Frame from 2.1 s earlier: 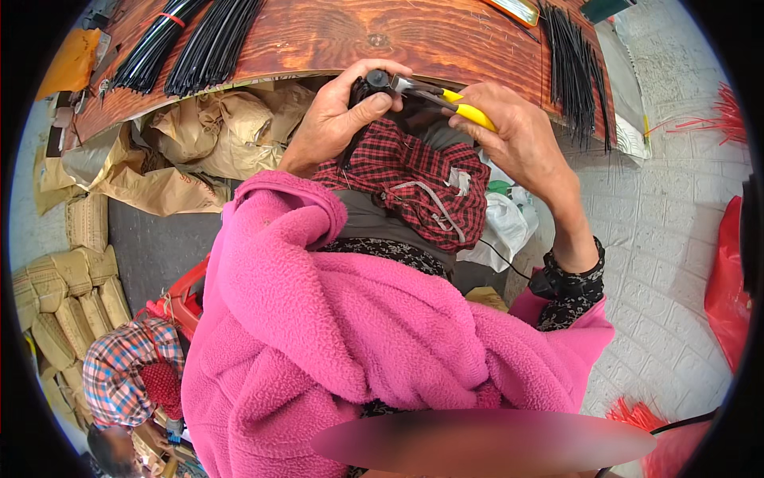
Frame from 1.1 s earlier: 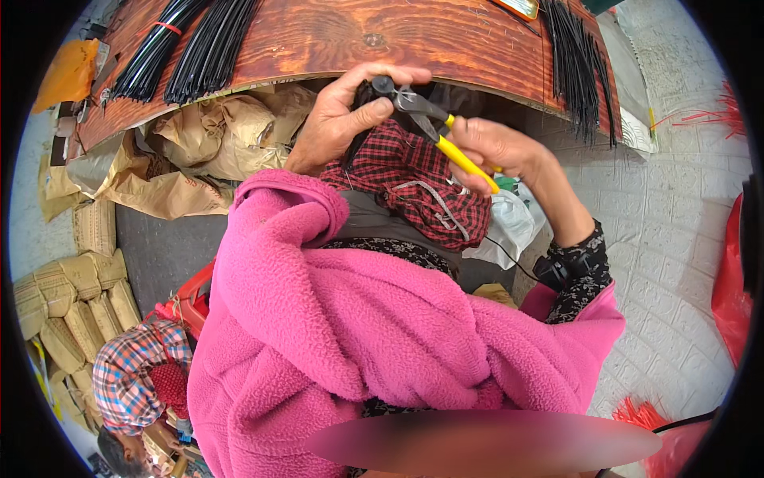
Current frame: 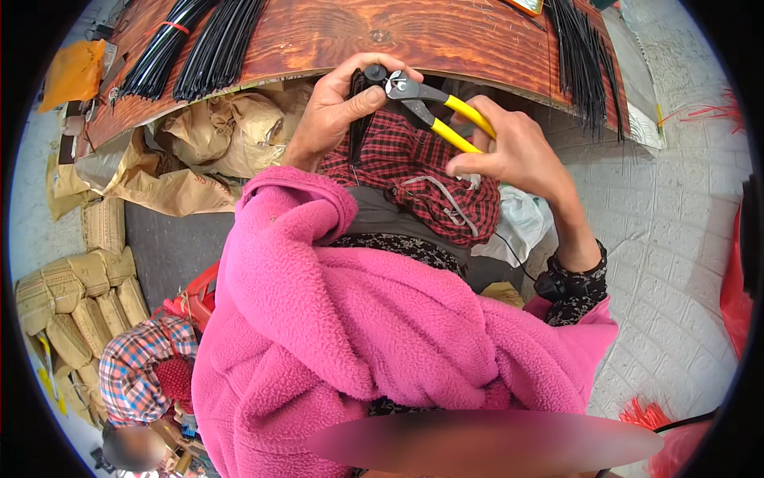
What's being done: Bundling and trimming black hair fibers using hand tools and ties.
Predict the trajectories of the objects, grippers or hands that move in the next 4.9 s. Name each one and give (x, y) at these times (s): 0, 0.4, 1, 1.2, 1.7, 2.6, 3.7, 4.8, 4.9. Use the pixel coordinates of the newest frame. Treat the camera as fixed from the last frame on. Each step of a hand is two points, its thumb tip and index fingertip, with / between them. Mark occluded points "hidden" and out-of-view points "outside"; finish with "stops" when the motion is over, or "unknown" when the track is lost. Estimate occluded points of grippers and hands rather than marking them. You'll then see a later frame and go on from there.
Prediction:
yellow-handled cutting pliers: (439, 114) (420, 111) (434, 122) (441, 124) (451, 119) (510, 53) stops
black umbrella shaft with thin ribs: (362, 100) (353, 96) (364, 100) (368, 104) (376, 112) (381, 137) (369, 108) stops
left hand: (383, 89)/(401, 65) (365, 81)/(382, 57) (383, 89)/(403, 65) (388, 98)/(410, 73) (405, 102)/(420, 78) (264, 91)/(281, 85) (357, 99)/(354, 87) (345, 82)/(358, 86) (346, 82)/(360, 86)
right hand: (460, 165)/(459, 141) (432, 136)/(432, 91) (448, 139)/(435, 157) (460, 137)/(449, 168) (471, 136)/(469, 166) (383, 164)/(384, 123) (370, 119)/(377, 109) (394, 93)/(384, 89) (393, 93)/(383, 89)

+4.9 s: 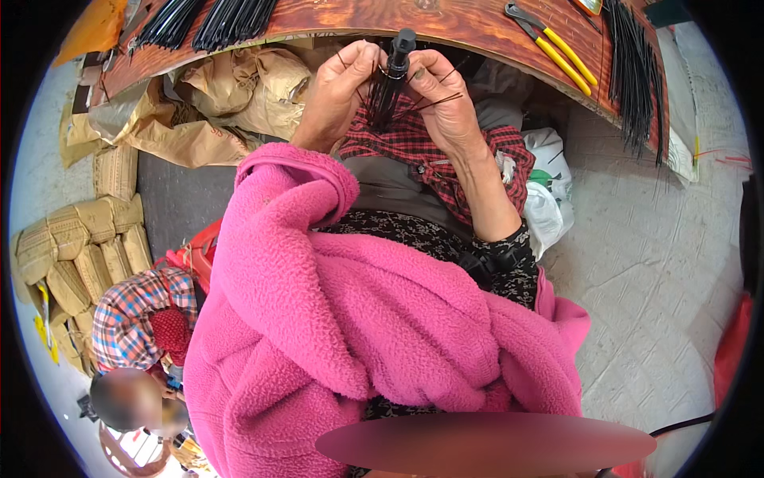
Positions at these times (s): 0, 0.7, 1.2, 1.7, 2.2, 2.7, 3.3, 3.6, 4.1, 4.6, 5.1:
black umbrella shaft with thin ribs: (389, 85) (391, 90) (392, 88) (388, 82) (378, 81) (378, 89) (378, 93) (376, 94) (370, 93) (363, 86) (370, 82)
left hand: (369, 50)/(384, 56) (391, 94)/(388, 70) (379, 80)/(375, 70) (369, 64)/(369, 60) (367, 53)/(368, 40) (370, 57)/(356, 21) (367, 78)/(364, 43) (363, 76)/(364, 48) (351, 65)/(362, 48) (344, 59)/(352, 43) (352, 57)/(356, 45)
right hand: (418, 69)/(409, 62) (416, 68)/(408, 69) (416, 62)/(400, 63) (399, 74)/(400, 59) (372, 79)/(382, 61) (376, 84)/(383, 75) (387, 89)/(389, 82) (386, 86)/(385, 81) (377, 86)/(377, 83) (372, 79)/(375, 74) (376, 72)/(383, 66)

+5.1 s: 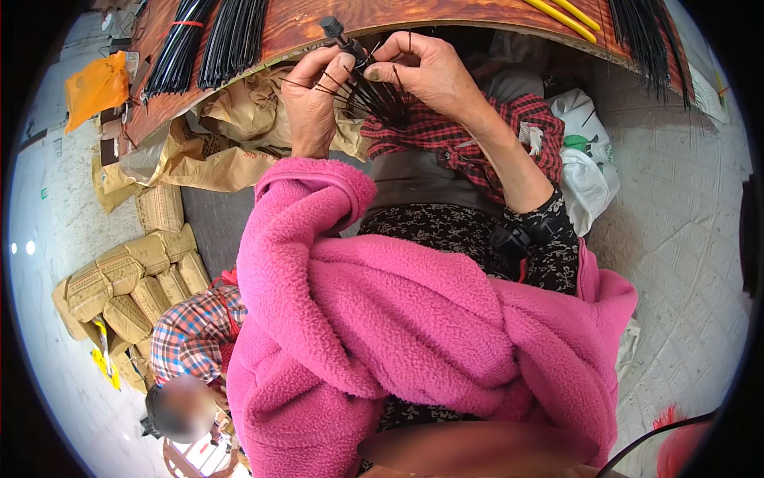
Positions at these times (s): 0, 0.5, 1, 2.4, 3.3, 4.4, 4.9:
black umbrella shaft with thin ribs: (369, 80) (364, 86) (361, 88) (359, 97) (390, 67) (392, 73) (385, 76)
left hand: (343, 61)/(345, 48) (351, 77)/(341, 55) (346, 80)/(337, 54) (345, 96)/(343, 71) (385, 64)/(383, 31) (382, 63)/(377, 24) (382, 68)/(377, 30)
right hand: (371, 69)/(377, 62) (364, 77)/(370, 69) (365, 74)/(364, 72) (358, 85)/(358, 82) (400, 61)/(399, 53) (396, 72)/(396, 65) (394, 76)/(390, 68)

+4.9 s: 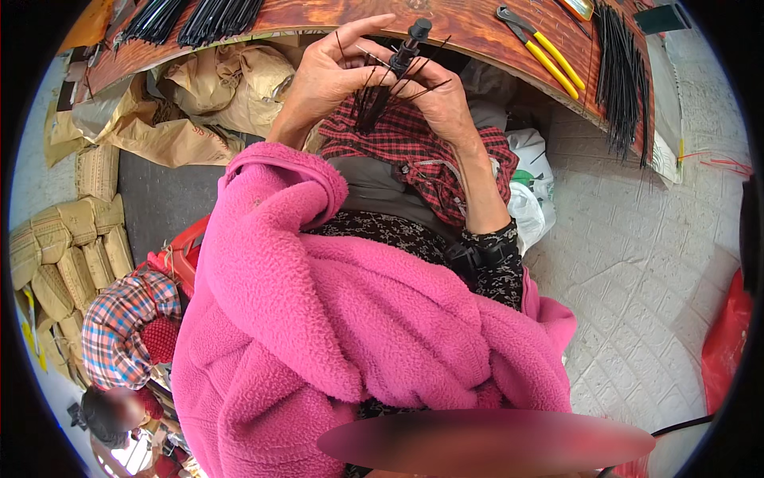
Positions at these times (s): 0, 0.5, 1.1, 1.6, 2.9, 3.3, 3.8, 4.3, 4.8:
black umbrella shaft with thin ribs: (387, 81) (385, 80) (382, 67) (386, 69) (394, 73) (392, 72) (397, 72) (378, 75) (363, 73)
left hand: (389, 74)/(396, 35) (387, 73)/(389, 41) (389, 56)/(383, 27) (391, 56)/(388, 26) (396, 64)/(391, 22) (391, 63)/(389, 23) (394, 73)/(391, 19) (369, 59)/(401, 32) (352, 62)/(376, 48)
right hand: (395, 84)/(391, 75) (395, 79)/(386, 73) (392, 67)/(381, 58) (390, 69)/(385, 61) (398, 74)/(393, 65) (395, 75)/(392, 64) (402, 68)/(388, 55) (392, 79)/(361, 70) (379, 79)/(379, 73)

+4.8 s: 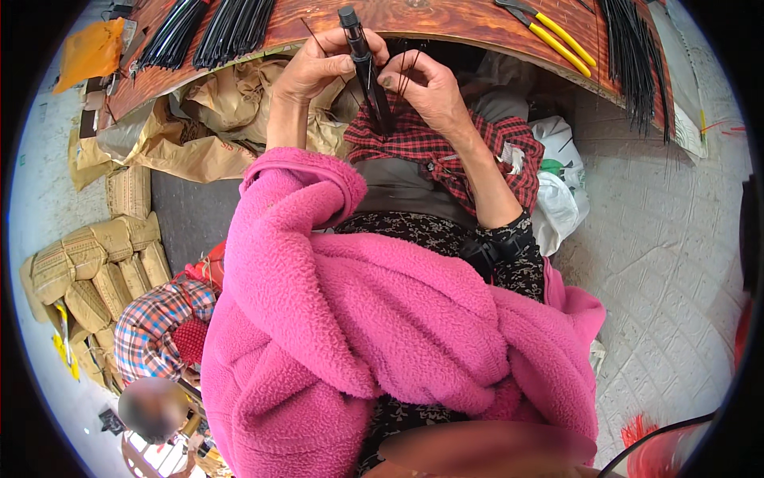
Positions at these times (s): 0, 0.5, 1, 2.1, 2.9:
left hand: (352, 67)/(375, 50) (353, 64)/(373, 44) (355, 70)/(380, 51) (369, 69)/(370, 49) (379, 72)/(378, 41)
right hand: (383, 79)/(383, 73) (387, 78)/(394, 75) (390, 83)/(401, 79) (394, 73)/(392, 73) (390, 77)/(389, 75)

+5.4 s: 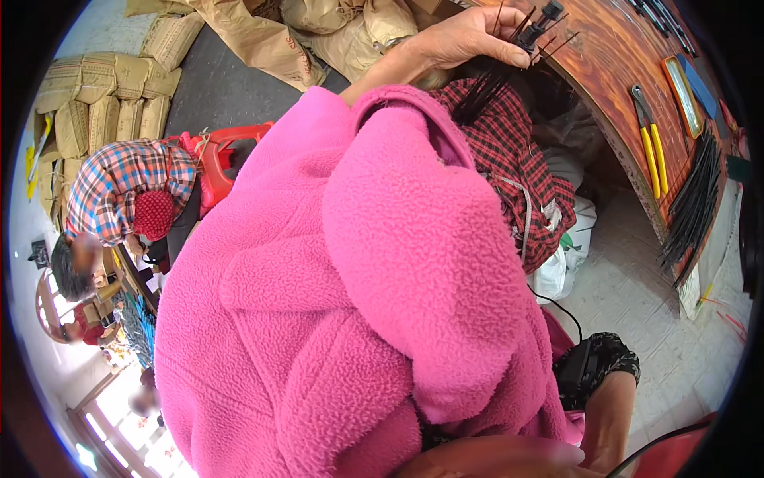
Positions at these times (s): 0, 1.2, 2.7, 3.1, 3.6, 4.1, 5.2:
yellow-handled cutting pliers: (649, 139) (649, 139) (649, 139) (649, 139) (649, 139) (649, 139) (576, 143)
black umbrella shaft with thin ribs: (504, 66) (513, 71) (519, 72) (524, 77) stops
left hand: (532, 62)/(540, 40) (518, 79)/(539, 51) (536, 76)/(541, 50) (539, 85)/(546, 59) (533, 82)/(544, 58) (545, 85)/(546, 63) (548, 85)/(553, 86)
right hand: outside (677, 291)/(680, 265) (549, 90)/(560, 83) (559, 85)/(554, 90) (555, 91)/(537, 89) (639, 140)/(642, 137) (578, 161)/(582, 149)

